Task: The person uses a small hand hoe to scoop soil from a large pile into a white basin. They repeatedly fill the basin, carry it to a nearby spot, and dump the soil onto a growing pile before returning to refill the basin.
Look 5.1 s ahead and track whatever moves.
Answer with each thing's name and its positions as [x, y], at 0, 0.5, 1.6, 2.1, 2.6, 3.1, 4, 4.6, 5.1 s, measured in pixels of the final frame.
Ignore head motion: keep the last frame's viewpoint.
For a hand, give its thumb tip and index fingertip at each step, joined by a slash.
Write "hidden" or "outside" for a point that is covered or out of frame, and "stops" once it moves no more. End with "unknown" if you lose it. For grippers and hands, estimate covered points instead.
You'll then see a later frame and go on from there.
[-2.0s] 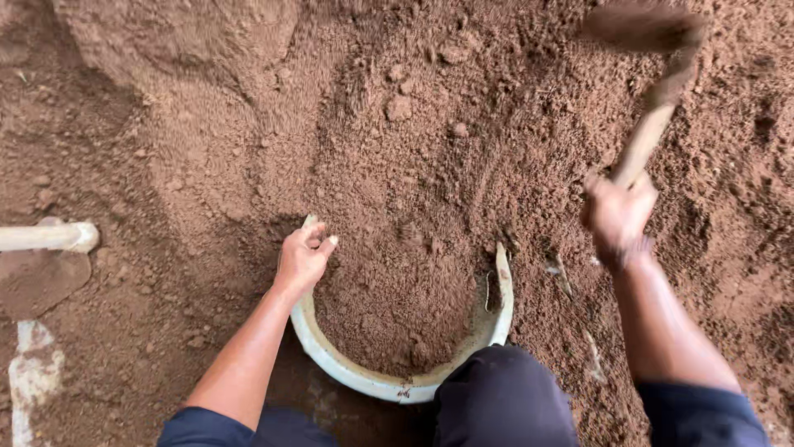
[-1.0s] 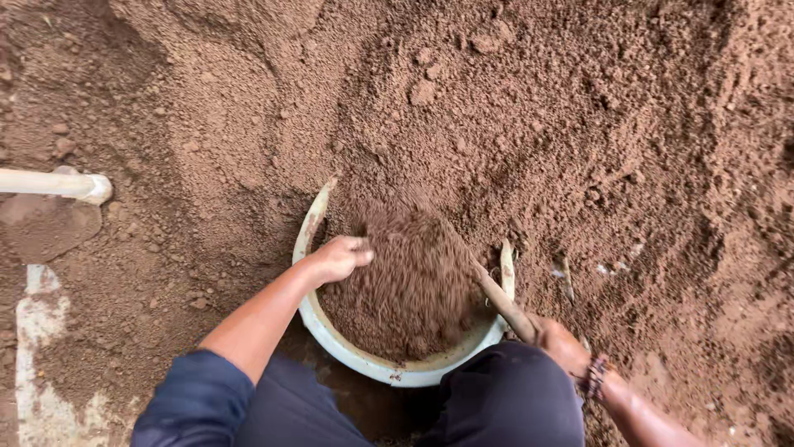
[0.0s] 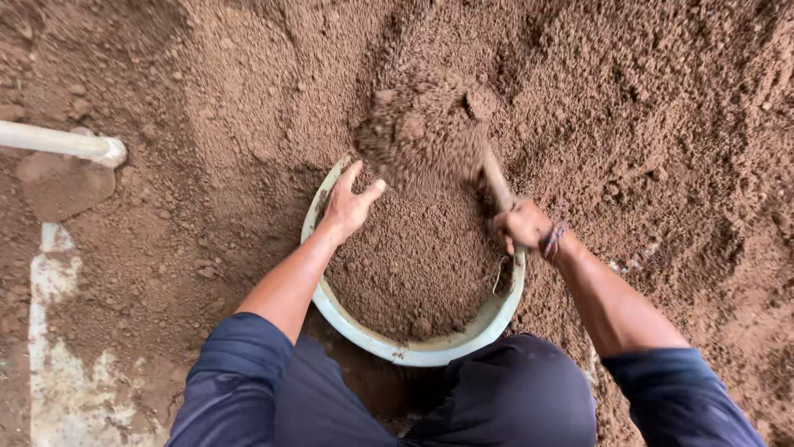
small wooden-handled hand hoe: [494, 174] [520, 338] [491, 413] [642, 356] outside [467, 317] outside stops
left hand: [382, 186]/[356, 165] [397, 252]/[391, 231] [366, 291]/[392, 273] [371, 247]/[364, 215] [372, 252]/[366, 227] [328, 232]/[317, 219] [358, 292]/[355, 303] [316, 365]/[318, 373] [286, 388]/[298, 403]
right hand: [493, 224]/[492, 224] [568, 313]/[566, 305] [553, 369]/[554, 362] [606, 248]/[594, 249] [527, 331]/[528, 316] [581, 265]/[616, 268] [499, 334]/[496, 337] [482, 350]/[486, 355] [455, 298]/[458, 297]

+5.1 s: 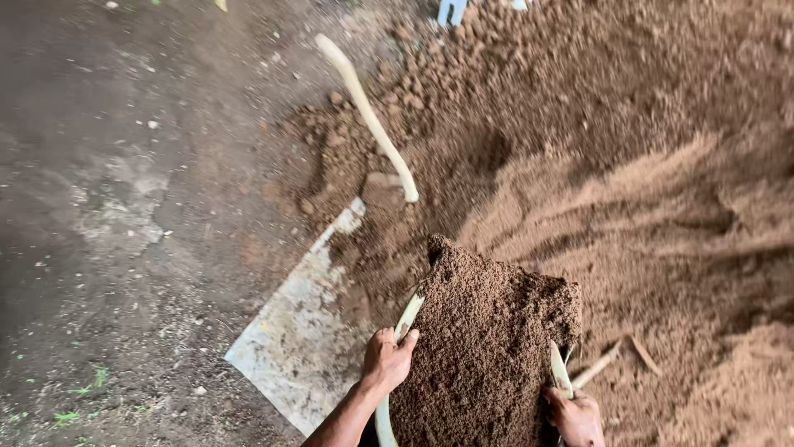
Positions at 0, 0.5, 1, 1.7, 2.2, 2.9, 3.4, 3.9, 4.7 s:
left hand: [414, 332]/[398, 349] [380, 301]/[373, 311] [365, 299]/[351, 307] [327, 166]/[323, 190] [304, 39]/[301, 69] outside outside outside outside
right hand: [548, 386]/[545, 388] [513, 296]/[512, 297] [495, 289]/[499, 298] [458, 192]/[459, 197] [432, 77]/[433, 90] outside outside outside outside

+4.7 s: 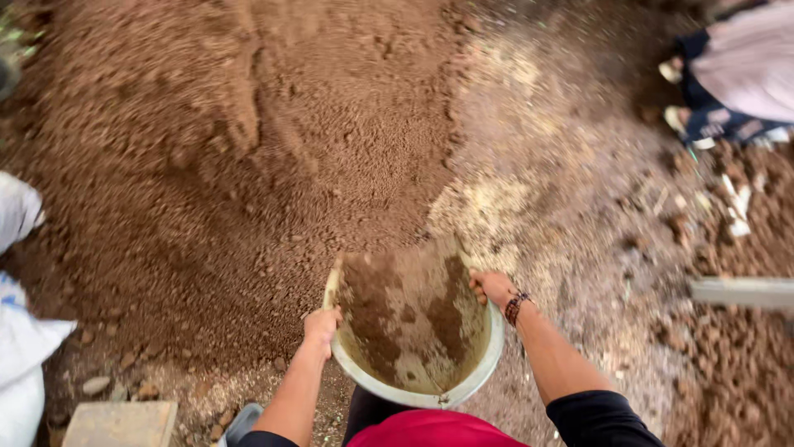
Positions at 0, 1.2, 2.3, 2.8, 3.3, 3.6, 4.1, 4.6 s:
left hand: [340, 314]/[341, 315] outside outside outside outside outside outside outside
right hand: [472, 274]/[474, 288] outside outside outside outside outside outside outside

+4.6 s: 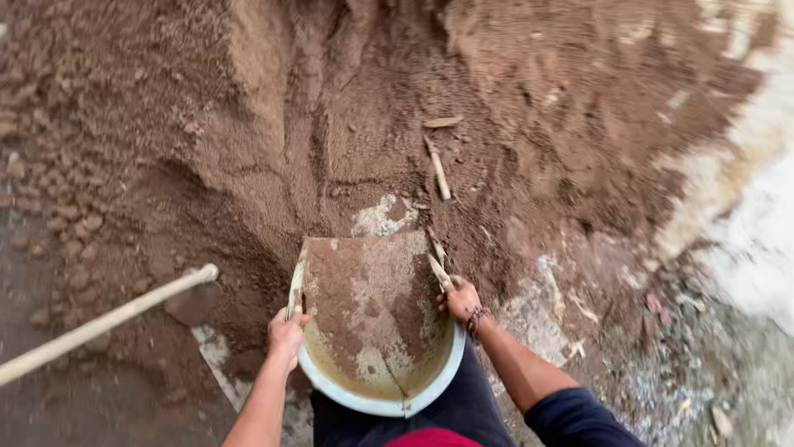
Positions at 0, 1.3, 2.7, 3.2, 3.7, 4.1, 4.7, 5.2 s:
small wooden-handled hand hoe: [434, 156] [370, 135] outside [376, 49] [393, 148] [425, 58] [334, 198] [274, 31]
left hand: [300, 300]/[306, 304] [244, 246]/[225, 232] [292, 246]/[256, 211] [294, 242]/[260, 207] [293, 253]/[271, 228] [281, 234]/[261, 220] [246, 215]/[213, 216] [234, 210]/[198, 204]
right hand: [444, 276]/[442, 276] [384, 179]/[394, 165] outside [367, 92]/[369, 93] [405, 186]/[405, 182] [406, 105]/[398, 110] [362, 221]/[359, 217] [290, 84]/[298, 85]

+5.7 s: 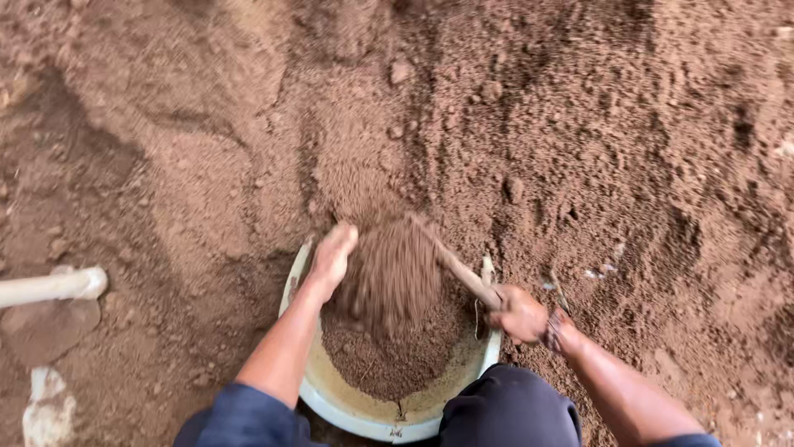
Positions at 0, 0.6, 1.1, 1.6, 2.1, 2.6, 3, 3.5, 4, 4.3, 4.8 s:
small wooden-handled hand hoe: [459, 269] [686, 171] [514, 258] [633, 123] [485, 273] [786, 36] [575, 62] [471, 251] [541, 175] [455, 102] [439, 246]
left hand: [355, 232]/[343, 225] [384, 276]/[359, 248] [395, 252]/[363, 226] [371, 264]/[339, 238] [375, 258]/[342, 233] [385, 289]/[364, 253] [370, 277]/[365, 263] [350, 242]/[349, 232] [376, 269]/[374, 255] [268, 235]/[225, 249] [335, 225]/[307, 221]
right hand: [495, 310]/[486, 295] [636, 182]/[632, 184] [506, 306]/[504, 303] [580, 165]/[571, 170] [505, 325]/[500, 308] [749, 46]/[719, 52] [552, 117]/[553, 114] [489, 302]/[486, 292] [537, 243]/[539, 237] [449, 165]/[452, 165] [463, 289]/[462, 283]

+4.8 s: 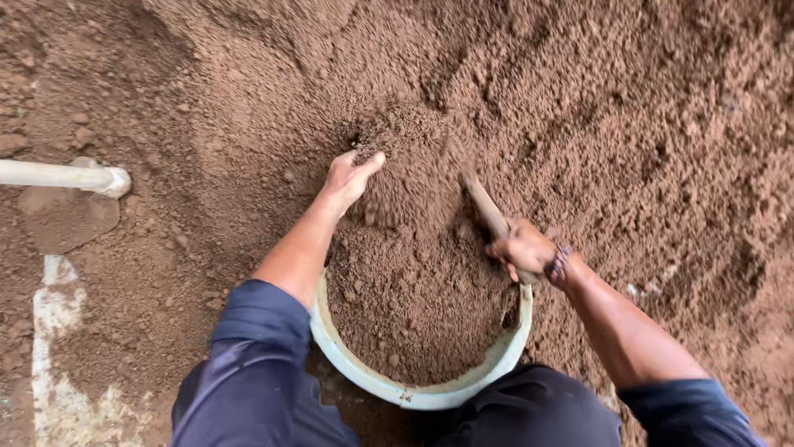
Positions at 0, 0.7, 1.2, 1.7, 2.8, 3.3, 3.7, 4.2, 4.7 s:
small wooden-handled hand hoe: [481, 201] [666, 167] [536, 250] [603, 240] [584, 266] [584, 266] [584, 266] hidden hidden
left hand: [381, 161]/[351, 153] [403, 223]/[394, 193] [418, 228]/[406, 195] [383, 217]/[375, 198] [403, 269]/[394, 276] [358, 349]/[353, 363] outside outside outside
right hand: [490, 251]/[490, 246] [600, 204]/[596, 209] [534, 307]/[535, 307] [594, 296]/[612, 304] [523, 330]/[520, 333] [537, 348]/[530, 344] [508, 349]/[506, 345] [419, 325]/[424, 328] [347, 340]/[344, 329]

